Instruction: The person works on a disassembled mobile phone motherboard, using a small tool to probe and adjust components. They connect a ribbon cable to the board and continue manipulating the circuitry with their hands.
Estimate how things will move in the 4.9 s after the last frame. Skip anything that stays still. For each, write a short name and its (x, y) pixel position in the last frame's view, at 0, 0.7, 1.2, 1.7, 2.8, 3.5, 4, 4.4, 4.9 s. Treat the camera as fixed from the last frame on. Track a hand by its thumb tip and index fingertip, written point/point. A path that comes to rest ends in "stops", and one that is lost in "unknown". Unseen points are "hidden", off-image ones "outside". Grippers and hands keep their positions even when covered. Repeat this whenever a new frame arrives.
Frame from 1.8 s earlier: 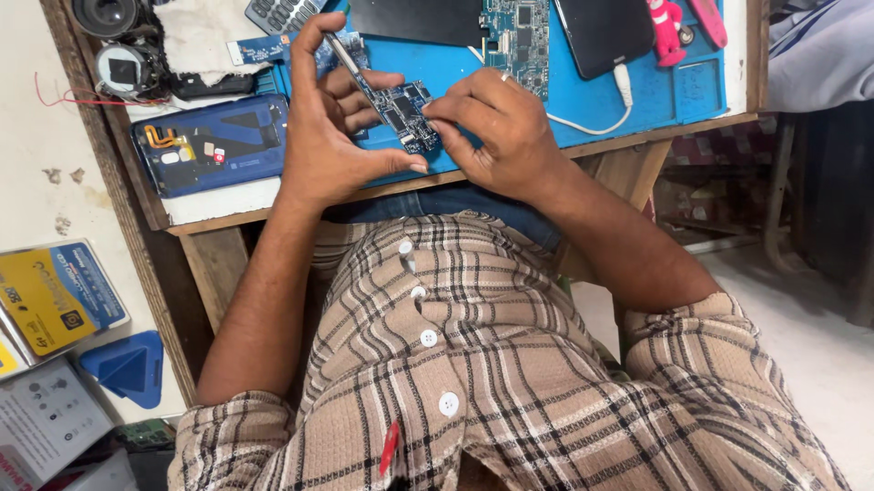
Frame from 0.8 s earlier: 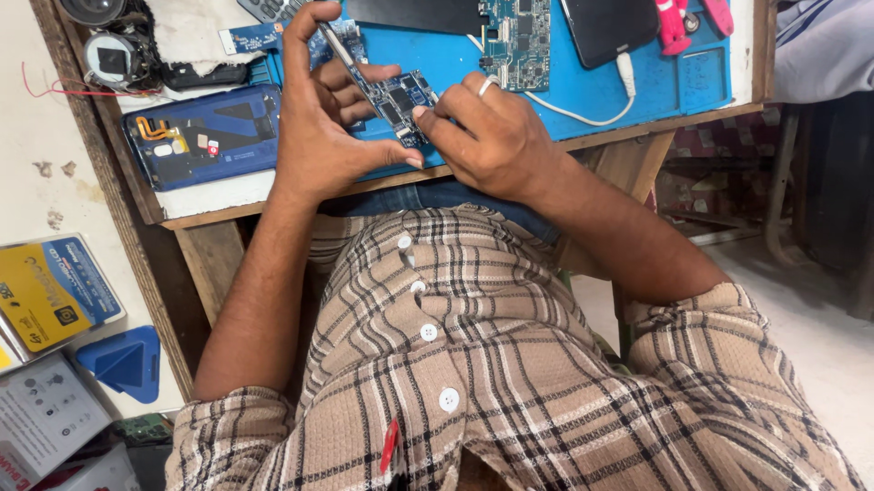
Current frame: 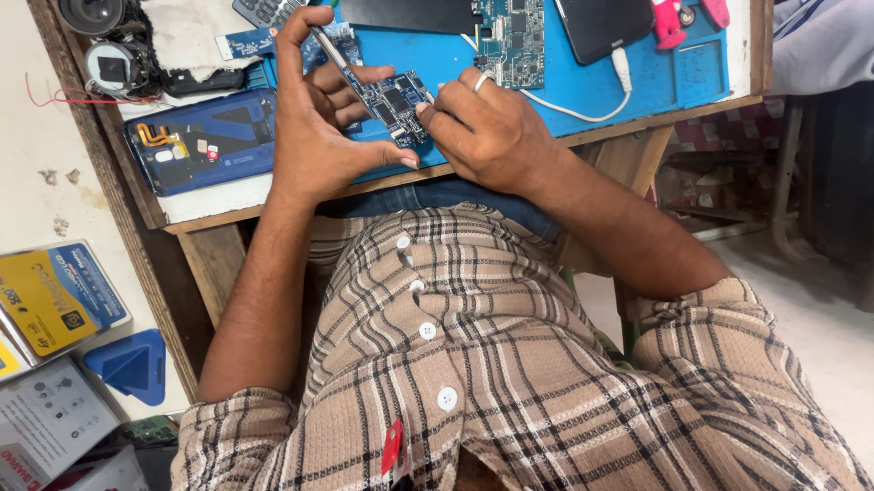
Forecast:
blue phone motherboard: (397, 105) (398, 108) (396, 106) (389, 89) (377, 80) stops
silver precision screwdriver: (335, 55) (333, 57) (332, 55) (326, 29) (310, 17) stops
left hand: (419, 160)/(323, 27) (417, 161)/(320, 28) (418, 160)/(318, 25) (404, 140)/outside (401, 135)/outside (400, 134)/outside (401, 134)/outside (399, 137)/outside (399, 136)/outside
right hand: (429, 125)/(424, 110) (421, 131)/(416, 114) (421, 134)/(414, 118) (420, 116)/(397, 85) (421, 108)/(407, 88) (421, 101)/(410, 87) (426, 103)/(412, 88) (426, 100)/(410, 85) (427, 88)/(419, 75)

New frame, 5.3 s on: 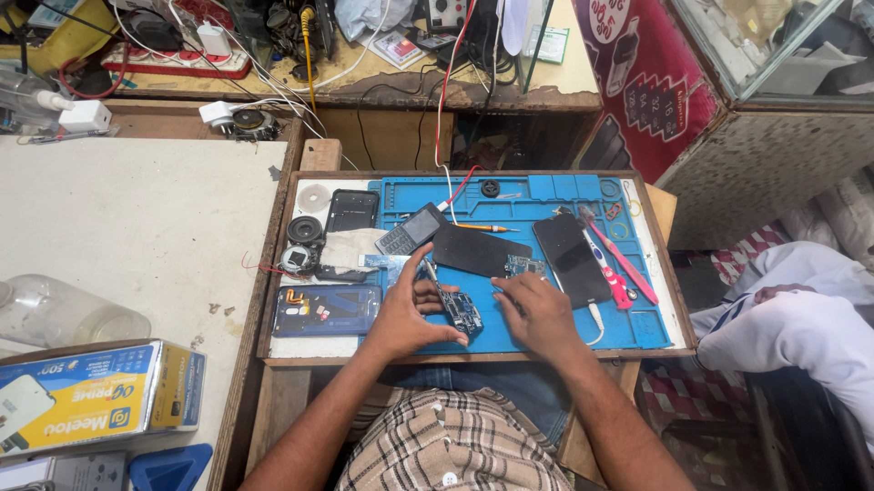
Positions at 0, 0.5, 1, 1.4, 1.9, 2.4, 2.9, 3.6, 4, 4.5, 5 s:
blue phone motherboard: (460, 311) (460, 312) (459, 312) (461, 313) (462, 318) (461, 316) (461, 318) (462, 317) (462, 317) (459, 320) (465, 330)
silver precision screwdriver: (433, 276) (433, 272) (433, 273) (433, 274) (437, 279) (437, 278) (436, 280) (436, 279) (434, 279) (432, 284) (438, 298)
small scalpel blade: (493, 293) (492, 283) (495, 282) (495, 281) (496, 281) (495, 282) (495, 284) (496, 284) (497, 287) (486, 312) (475, 336)
left hand: (465, 341)/(429, 244) (466, 346)/(430, 243) (466, 346)/(430, 243) (465, 347)/(431, 245) (467, 351)/(435, 247) (466, 350)/(436, 248) (466, 351)/(434, 248) (465, 351)/(435, 248) (465, 352)/(432, 251) (462, 358)/(430, 261) (472, 369)/(434, 276)
right hand: (497, 298)/(494, 282) (496, 299)/(493, 289) (497, 301)/(493, 291) (497, 302)/(493, 293) (498, 301)/(494, 291) (496, 304)/(491, 296) (494, 307)/(491, 299) (495, 307)/(490, 299) (498, 311)/(493, 303) (494, 317)/(493, 310) (484, 343)/(482, 334)

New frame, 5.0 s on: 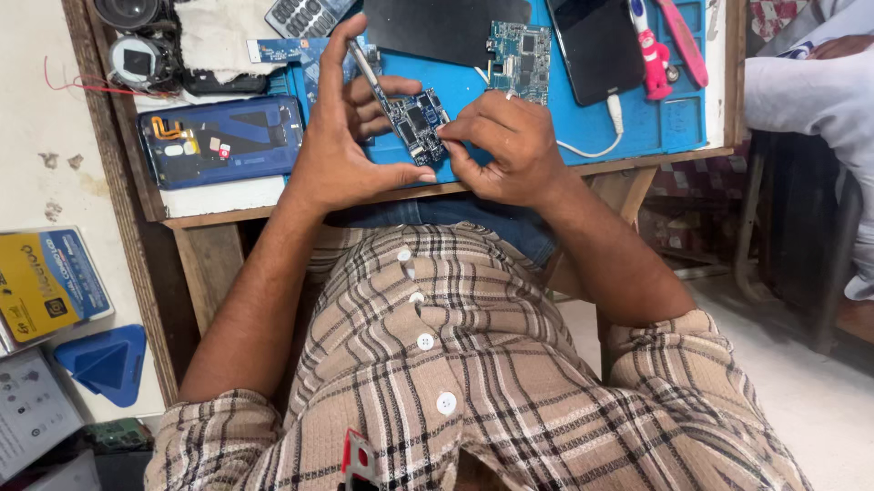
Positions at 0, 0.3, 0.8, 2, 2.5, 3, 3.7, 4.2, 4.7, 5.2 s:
blue phone motherboard: (418, 124) (418, 122) (419, 125) (419, 126) (419, 130) (433, 131) (411, 108) (412, 107) (414, 102) (419, 101)
silver precision screwdriver: (367, 72) (366, 68) (368, 72) (366, 74) (364, 77) (404, 131) (369, 89) (348, 73) (337, 70) (347, 78)
small scalpel blade: (434, 132) (430, 129) (431, 133) (437, 135) (437, 136) (446, 132) (461, 99) (451, 122) (435, 109) (428, 105)
left hand: (433, 179)/(354, 28) (435, 176)/(355, 26) (438, 174)/(357, 33) (438, 174)/(357, 38) (435, 179)/(355, 42) (451, 185)/(404, 97) (410, 149)/(357, 26) (377, 105)/(342, 32) (375, 100)/(319, 37) (383, 98)/(340, 49)
right hand: (448, 140)/(445, 130) (448, 138)/(444, 131) (445, 151)/(440, 134) (440, 147)/(447, 140) (443, 153)/(445, 142) (458, 146)/(457, 134) (475, 98)/(473, 85) (468, 118)/(466, 106) (451, 116)/(452, 103) (440, 119)/(441, 103)

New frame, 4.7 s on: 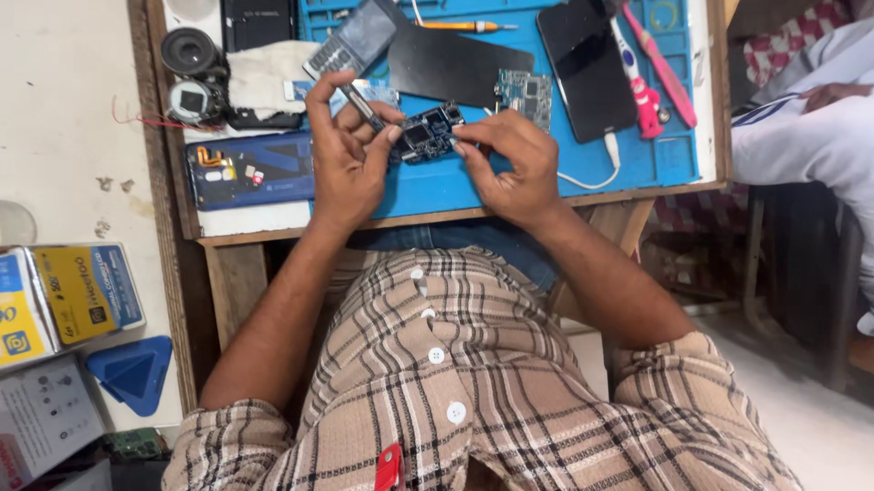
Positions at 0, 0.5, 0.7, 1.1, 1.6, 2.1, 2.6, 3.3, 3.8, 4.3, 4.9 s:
blue phone motherboard: (427, 134) (432, 133) (434, 134) (439, 130) (438, 133) (434, 140) (410, 143) (421, 153) (418, 134) stops
silver precision screwdriver: (362, 105) (370, 112) (374, 114) (381, 119) (396, 134) (386, 117) (347, 92) (386, 79) (376, 53) stops
small scalpel blade: (447, 134) (442, 129) (442, 130) (440, 129) (438, 133) (470, 130) (482, 132) (441, 131) stops
left hand: (393, 131)/(348, 78) (401, 130)/(365, 88) (402, 130)/(369, 89) (411, 136)/(379, 92) (426, 151)/(406, 114) (408, 142)/(396, 112) (369, 123)/(326, 80) (406, 123)/(402, 73) (407, 114)/(392, 44) stops
right hand: (460, 145)/(460, 133) (450, 147)/(451, 133) (450, 145)/(451, 131) (451, 143)/(452, 128) (454, 146)/(453, 131) (489, 141)/(490, 133) (492, 140)/(488, 134) outside outside outside outside

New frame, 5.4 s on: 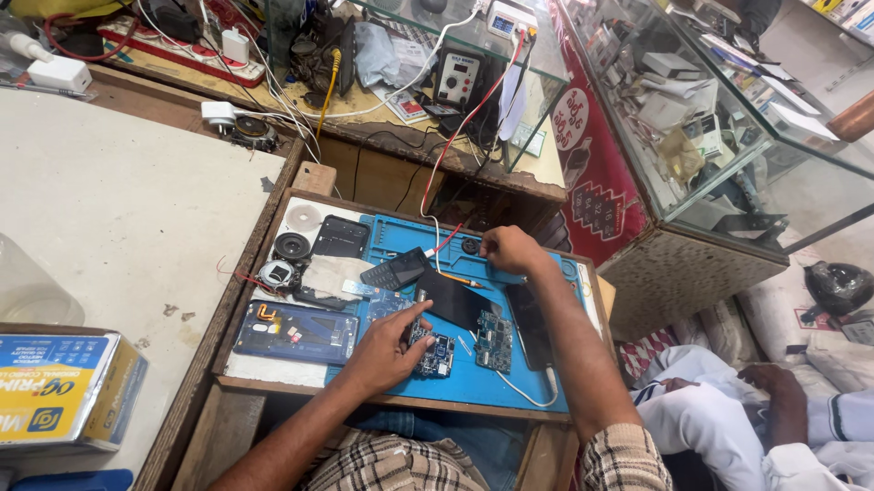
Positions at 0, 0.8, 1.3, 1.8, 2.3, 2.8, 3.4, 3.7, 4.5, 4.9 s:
blue phone motherboard: (433, 355) (432, 354) (436, 368) (431, 378) (426, 391) (427, 389) (425, 392) (424, 392) (426, 379) (426, 378)
silver precision screwdriver: (419, 300) (417, 300) (420, 318) (413, 328) (422, 340) (415, 337) (414, 338) (413, 338) (410, 332) (410, 330)
small scalpel blade: hidden hidden hidden hidden (457, 388) (451, 392) (439, 395) (436, 394) (435, 384) (436, 384)
left hand: (430, 342)/(430, 300) (429, 342)/(426, 296) (425, 353)/(427, 321) (413, 352)/(418, 338) (414, 357)/(422, 354) (412, 354)/(423, 358) (413, 356)/(423, 361) (410, 356)/(423, 360) (405, 351)/(428, 353) (408, 348)/(428, 344)
right hand: (495, 256)/(485, 254) (496, 262)/(492, 257) (498, 279)/(498, 280) (508, 353)/(503, 344) (466, 394)/(469, 386) (454, 395)/(461, 393) (445, 406)/(450, 404) (443, 408)/(448, 404) (445, 401)/(442, 395) (453, 398)/(446, 395)

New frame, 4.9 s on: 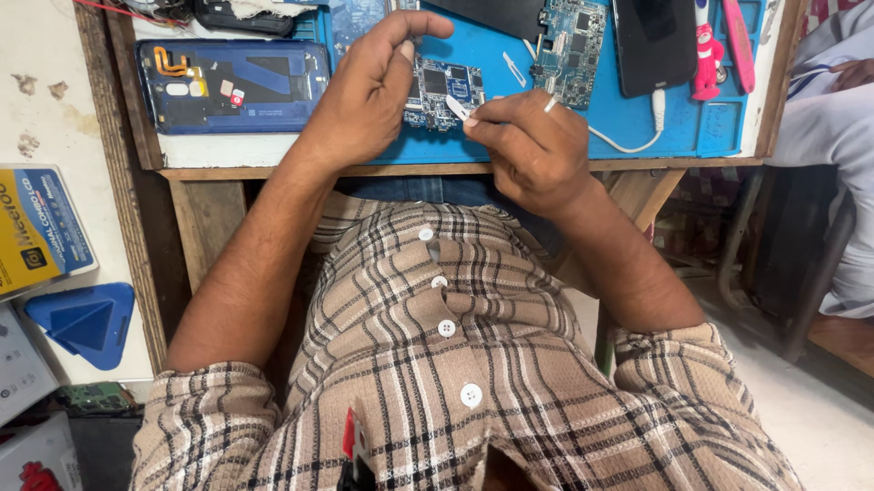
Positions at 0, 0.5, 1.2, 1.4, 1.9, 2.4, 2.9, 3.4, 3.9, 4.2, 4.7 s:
blue phone motherboard: (442, 95) (443, 97) (443, 94) (444, 92) (442, 48) stops
silver precision screwdriver: (406, 5) (407, 6) outside outside outside outside outside stops
small scalpel blade: (457, 109) (458, 111) (456, 108) (456, 107) (446, 76) stops
left hand: (407, 44)/(443, 31) (408, 46)/(444, 28) (408, 46)/(432, 50) (409, 50)/(434, 48) (406, 7)/(431, 2) stops
right hand: (485, 128)/(472, 127) (475, 127)/(481, 126) (480, 125)/(476, 128) (481, 122)/(470, 121) (479, 97)/(468, 97) (471, 107)/(462, 105) (463, 103)/(461, 102) (459, 102)/(456, 101) (457, 100)/(458, 100) (454, 104)/(457, 105) (458, 109)/(457, 106)

